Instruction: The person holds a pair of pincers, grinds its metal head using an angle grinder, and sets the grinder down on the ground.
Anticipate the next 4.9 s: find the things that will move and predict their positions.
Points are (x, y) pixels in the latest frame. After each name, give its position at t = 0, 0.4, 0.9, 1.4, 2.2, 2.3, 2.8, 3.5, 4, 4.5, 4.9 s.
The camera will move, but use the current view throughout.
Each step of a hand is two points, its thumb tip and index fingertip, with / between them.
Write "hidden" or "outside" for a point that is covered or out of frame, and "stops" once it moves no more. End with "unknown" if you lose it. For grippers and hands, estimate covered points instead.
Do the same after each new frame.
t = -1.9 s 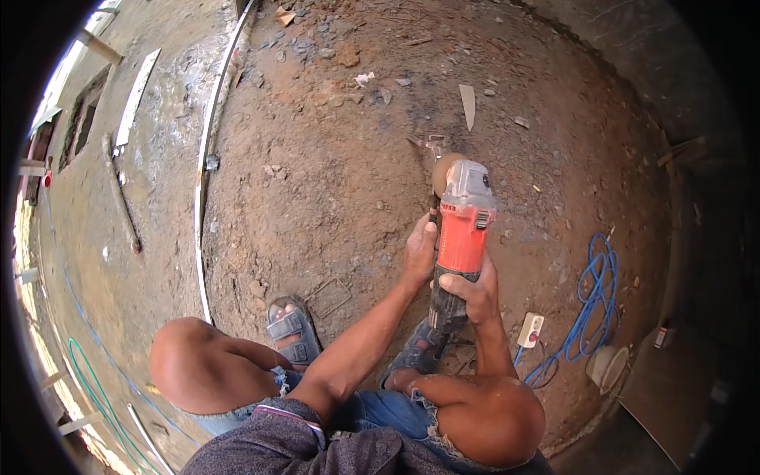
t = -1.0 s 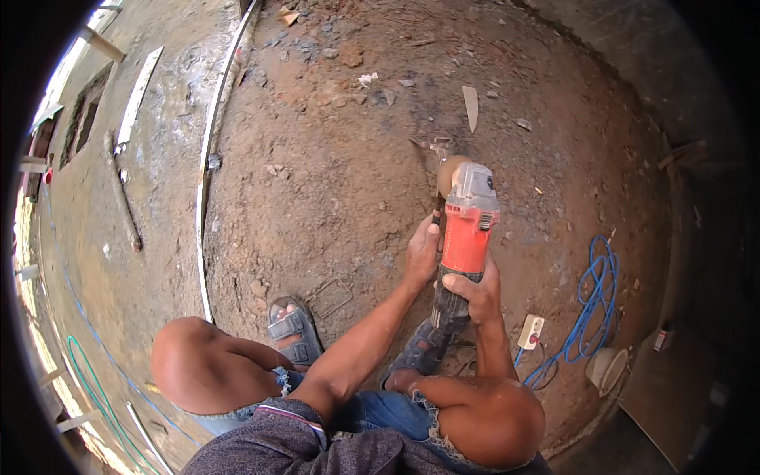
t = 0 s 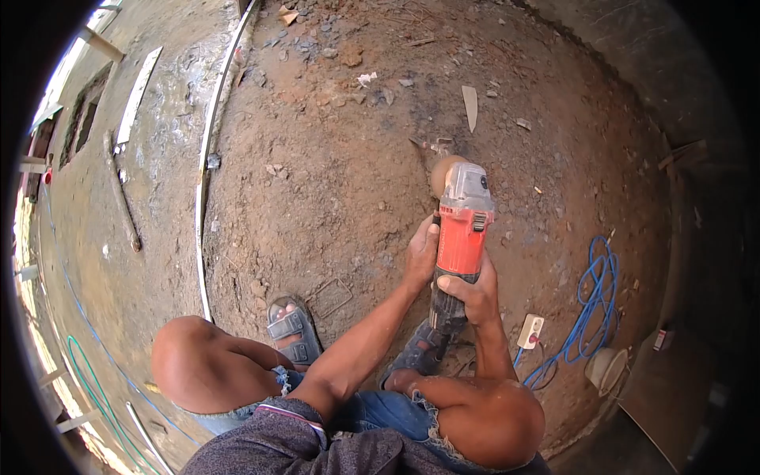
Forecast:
orange angle grinder: (460, 243) (493, 245) (465, 247) (468, 245) (469, 244) (465, 245) (467, 244) (467, 244) (467, 244) (525, 250) (532, 258)
metal pincers: (436, 207) (437, 183) (434, 197) (437, 190) (437, 189) (437, 204) (438, 195) (437, 195) (437, 195) (426, 186) (382, 152)
left hand: (435, 223)/(439, 210) (435, 223)/(441, 213) (434, 224)/(436, 211) (434, 226)/(438, 216) (433, 225)/(438, 214) (435, 225)/(437, 210) (436, 226)/(438, 212) (435, 225)/(440, 216) (438, 226)/(440, 212) (431, 220)/(420, 207) (386, 171)/(375, 162)
right hand: (447, 280)/(455, 238) (479, 278)/(479, 251) (452, 284)/(456, 243) (456, 283)/(457, 245) (456, 279)/(460, 242) (453, 283)/(458, 242) (455, 280)/(458, 243) (455, 281)/(458, 242) (456, 280)/(458, 242) (514, 277)/(509, 258) (522, 282)/(517, 263)

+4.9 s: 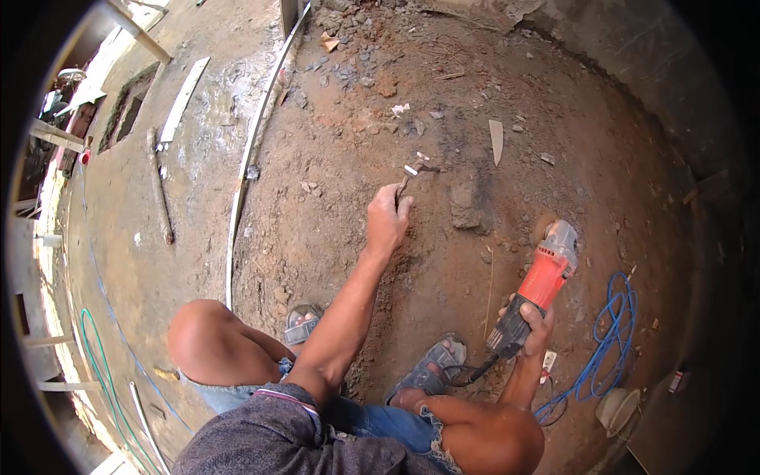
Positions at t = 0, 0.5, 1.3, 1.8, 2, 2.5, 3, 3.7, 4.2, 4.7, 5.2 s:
orange angle grinder: (540, 285) (552, 289) (546, 291) (552, 291) (538, 291) (498, 288) (478, 272) stops
metal pincers: (407, 178) (445, 190) (442, 202) (474, 151) (468, 188) (460, 216) (456, 217) (456, 218) (456, 234) (456, 224) (457, 227)
left hand: (410, 197)/(400, 188) (414, 203)/(408, 194) (435, 246)/(423, 240) (465, 191)/(460, 181) (463, 226)/(459, 217) (450, 247)/(464, 253) stops

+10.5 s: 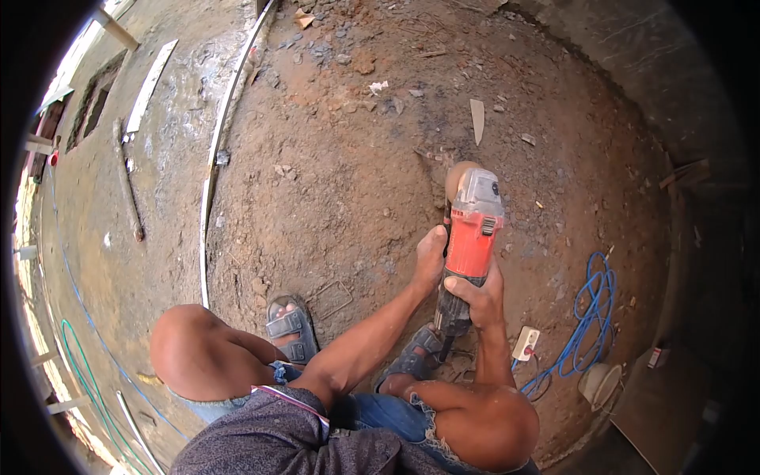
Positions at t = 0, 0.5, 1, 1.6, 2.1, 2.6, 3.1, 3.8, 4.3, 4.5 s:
orange angle grinder: (469, 247) (473, 247) (469, 248) (473, 247) (492, 247) (468, 249) stops
right hand: (454, 280)/(466, 240) (454, 279)/(465, 242) (454, 281)/(465, 242) (456, 279)/(465, 242) (475, 278)/(484, 244) (454, 284)/(464, 245) stops

